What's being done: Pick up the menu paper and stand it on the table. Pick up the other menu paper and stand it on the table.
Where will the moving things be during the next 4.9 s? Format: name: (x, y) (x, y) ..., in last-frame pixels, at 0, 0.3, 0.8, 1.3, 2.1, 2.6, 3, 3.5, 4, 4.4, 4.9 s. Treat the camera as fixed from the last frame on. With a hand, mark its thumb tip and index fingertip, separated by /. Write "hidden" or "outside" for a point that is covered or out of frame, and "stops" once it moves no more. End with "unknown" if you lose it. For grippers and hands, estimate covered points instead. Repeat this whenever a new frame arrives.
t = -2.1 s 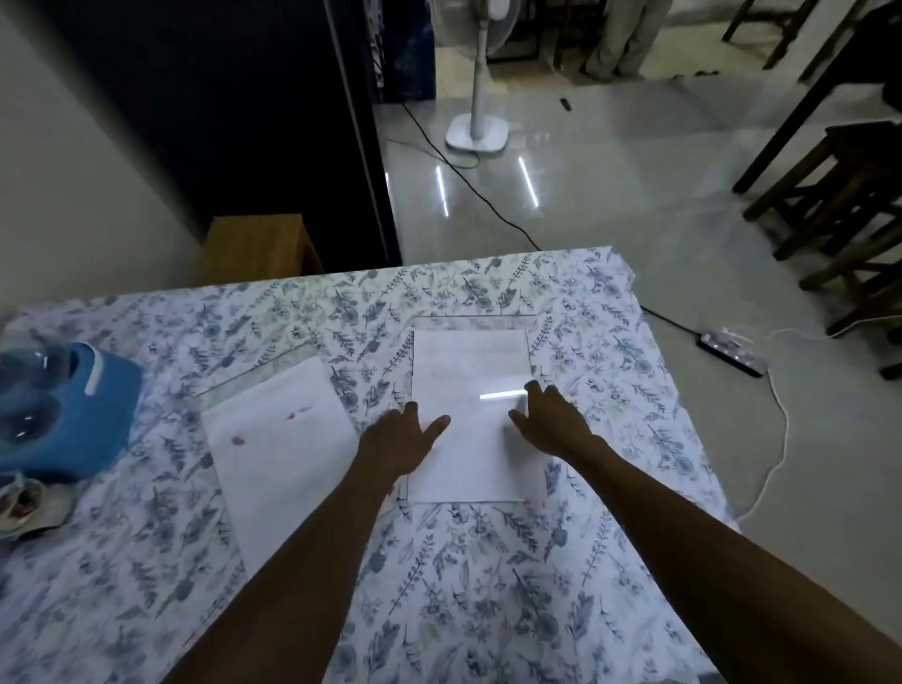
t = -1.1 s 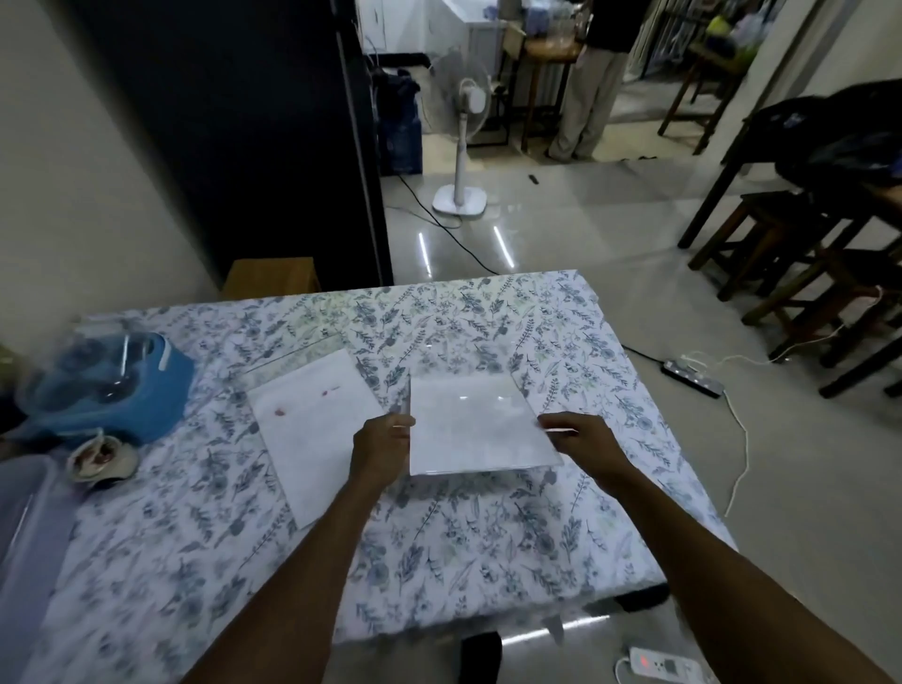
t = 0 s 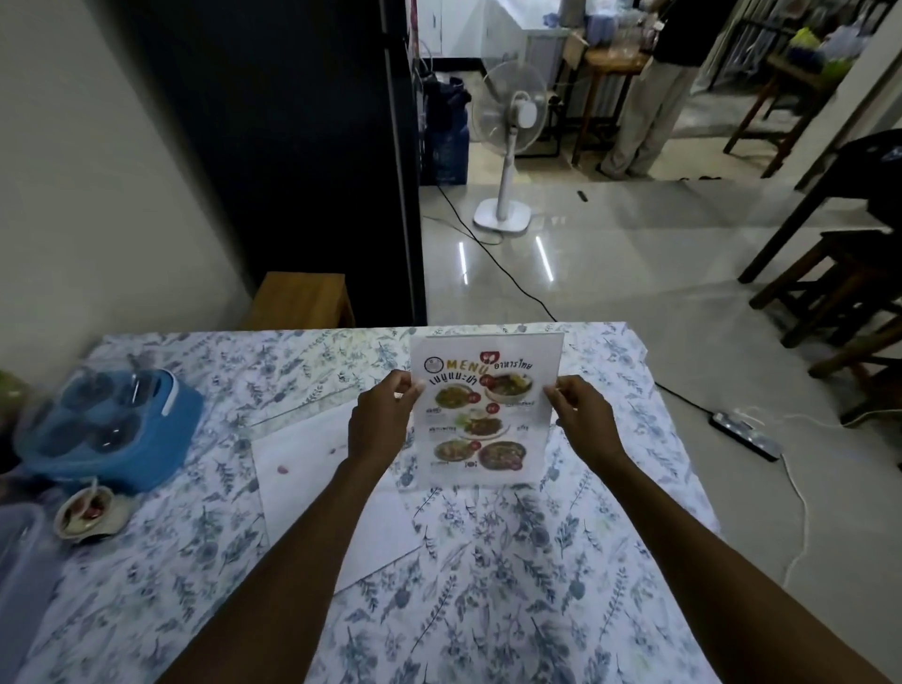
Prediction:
Chinese food menu in acrylic stand: (321, 487) (321, 487) (321, 487) (321, 487) (275, 571) (253, 598) (258, 498) (276, 437) (276, 433) (278, 433) (284, 435)
left hand: (423, 380)/(415, 388) (423, 383)/(415, 389) (361, 433)/(360, 448) (262, 543)/(251, 540) (147, 666)/(186, 631) (102, 667)/(115, 633) (120, 500)/(140, 489) (172, 419)/(185, 414) (179, 421)/(191, 420) (183, 424)/(192, 425) (205, 448)/(205, 450)
right hand: (551, 388)/(552, 397) (550, 393)/(550, 402) (510, 453)/(534, 459) (371, 537)/(405, 523) (352, 651)/(342, 612) (334, 620)/(330, 599) (312, 476)/(321, 479) (321, 411)/(339, 411) (321, 413)/(341, 414) (322, 414)/(343, 418) (331, 429)/(349, 426)

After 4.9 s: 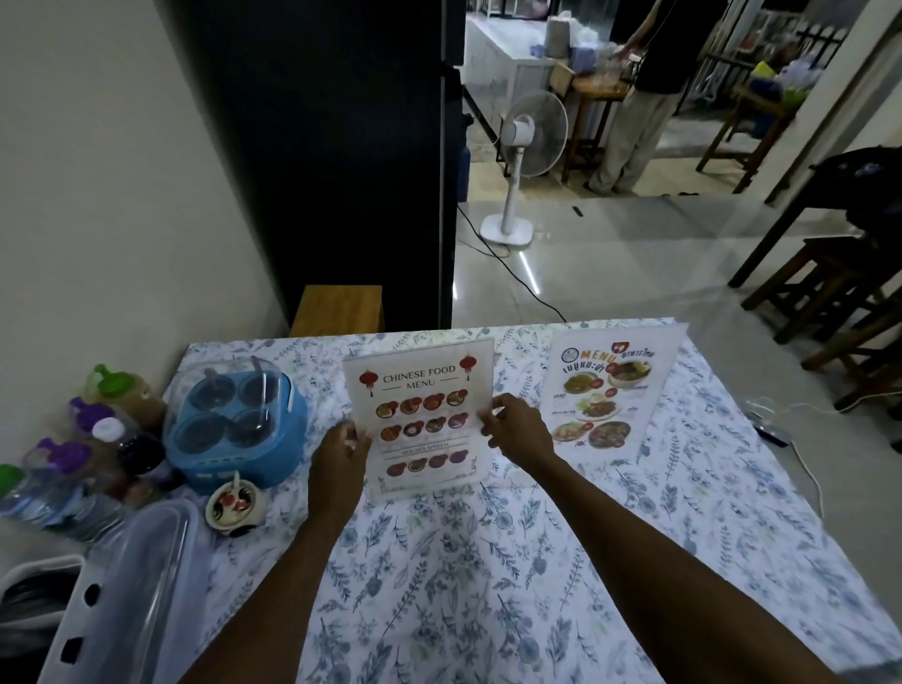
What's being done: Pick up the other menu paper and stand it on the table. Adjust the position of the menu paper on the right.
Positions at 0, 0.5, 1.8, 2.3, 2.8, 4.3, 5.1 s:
Thai food menu in acrylic stand: (606, 395) (606, 395) (602, 392) (599, 394) (674, 363) (654, 273) (657, 277)
left hand: (370, 431)/(365, 434) (473, 523)/(442, 512) (565, 458)/(541, 445) (562, 451)/(548, 447) (640, 416)/(620, 420) (629, 325)/(614, 322) (625, 368)/(601, 353)
right hand: (479, 409)/(488, 408) (604, 496)/(600, 479) (639, 446)/(642, 437) (641, 442)/(641, 450) (712, 406)/(700, 415) (687, 322)/(688, 331) (689, 369)/(692, 356)

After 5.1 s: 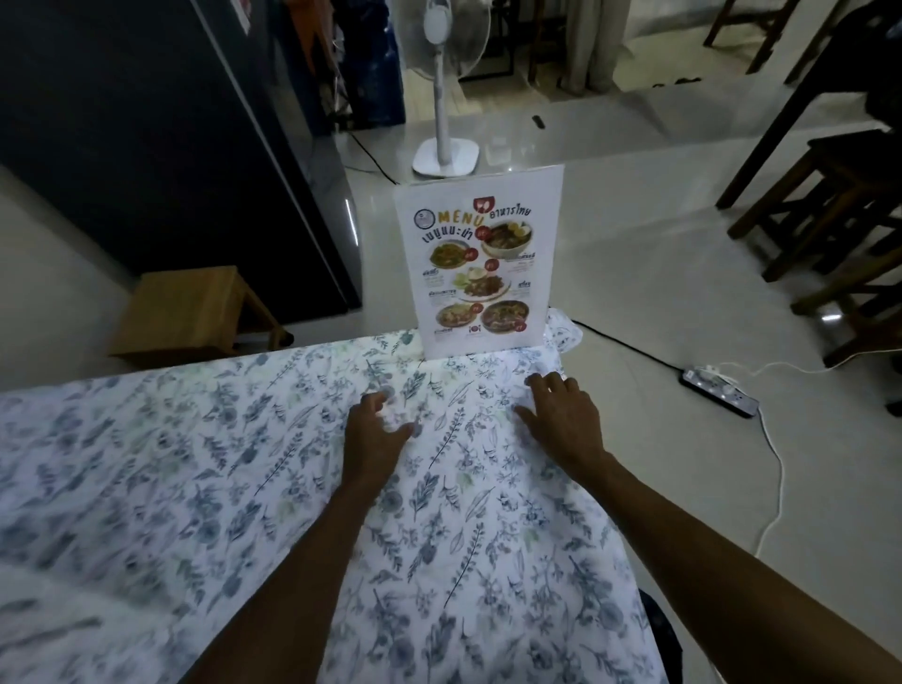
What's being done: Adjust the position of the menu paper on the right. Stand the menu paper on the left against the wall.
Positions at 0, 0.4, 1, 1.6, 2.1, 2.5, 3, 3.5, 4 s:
Chinese food menu in acrylic stand: (63, 628) (63, 628) (63, 628) (51, 572) outside outside outside outside outside
left hand: (412, 428)/(385, 402) (305, 567)/(280, 529) outside outside outside outside outside outside outside
right hand: (520, 414)/(532, 390) (379, 518)/(400, 485) outside/(140, 634) (118, 631)/(148, 623) (61, 531)/(101, 534) outside outside outside outside

